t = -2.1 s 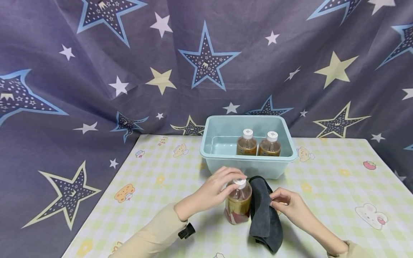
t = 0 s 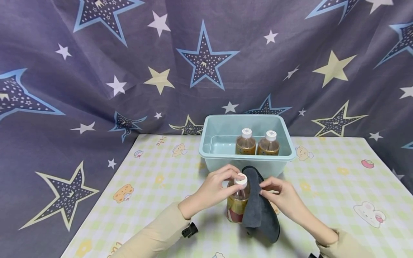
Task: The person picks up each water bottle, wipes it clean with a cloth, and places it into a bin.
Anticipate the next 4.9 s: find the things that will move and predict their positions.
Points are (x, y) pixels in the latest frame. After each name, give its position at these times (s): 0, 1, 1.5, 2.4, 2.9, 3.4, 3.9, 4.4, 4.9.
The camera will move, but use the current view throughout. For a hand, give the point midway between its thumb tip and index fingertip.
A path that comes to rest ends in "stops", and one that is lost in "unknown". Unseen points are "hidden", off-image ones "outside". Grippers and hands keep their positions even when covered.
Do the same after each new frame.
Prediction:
dark gray cloth: (259, 206) (260, 211) (262, 219) (259, 212) (259, 207) (258, 208) (261, 215) (262, 220) (261, 217)
right hand: (253, 188) (252, 195) (251, 202) (252, 196) (252, 190) (252, 192) (251, 199) (250, 202) (251, 199)

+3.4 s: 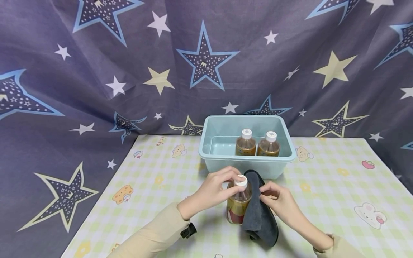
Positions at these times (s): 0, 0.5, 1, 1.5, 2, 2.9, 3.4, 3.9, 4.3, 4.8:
dark gray cloth: (259, 209) (261, 216) (263, 222) (262, 219) (259, 209) (260, 217) (262, 222) (262, 222) (264, 218) (267, 216)
right hand: (253, 193) (251, 200) (250, 203) (252, 200) (252, 191) (251, 199) (250, 203) (251, 202) (257, 200) (264, 200)

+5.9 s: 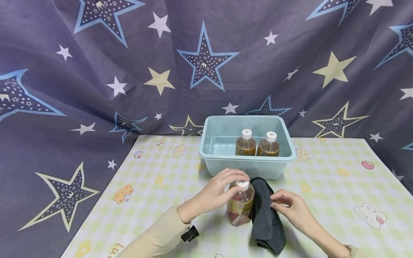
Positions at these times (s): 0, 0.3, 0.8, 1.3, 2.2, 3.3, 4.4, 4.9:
dark gray cloth: (267, 216) (267, 216) (267, 214) (266, 209) (262, 206) (265, 221) (262, 211) (261, 209)
right hand: (264, 200) (262, 199) (261, 197) (261, 191) (255, 190) (252, 204) (254, 194) (254, 191)

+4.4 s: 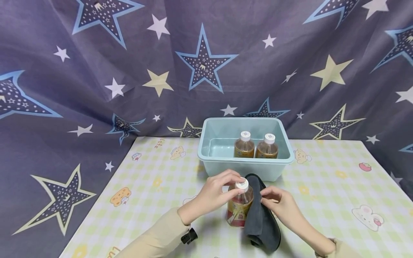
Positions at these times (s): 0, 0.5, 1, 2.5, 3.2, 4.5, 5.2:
tea bottle with white cap: (239, 204) (239, 204) (240, 204) (229, 189) (218, 141) (219, 142) (219, 147)
dark gray cloth: (261, 214) (260, 211) (261, 216) (268, 219) stops
left hand: (239, 186) (239, 185) (239, 186) (224, 169) (210, 110) (215, 123) (216, 134)
right hand: (253, 196) (253, 193) (252, 200) (264, 205) (268, 206) (268, 206) (272, 204)

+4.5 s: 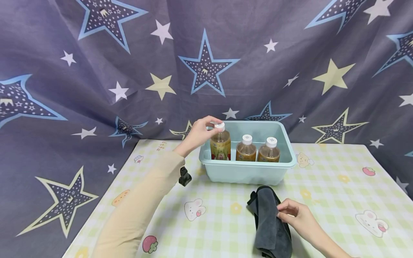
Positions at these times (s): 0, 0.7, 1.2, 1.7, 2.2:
dark gray cloth: (270, 222) (272, 221) (287, 214) (318, 209) (307, 214)
left hand: (217, 126) (218, 137) (217, 140) (217, 141) (212, 140)
right hand: (270, 210) (274, 208) (292, 200) (324, 192) (305, 199)

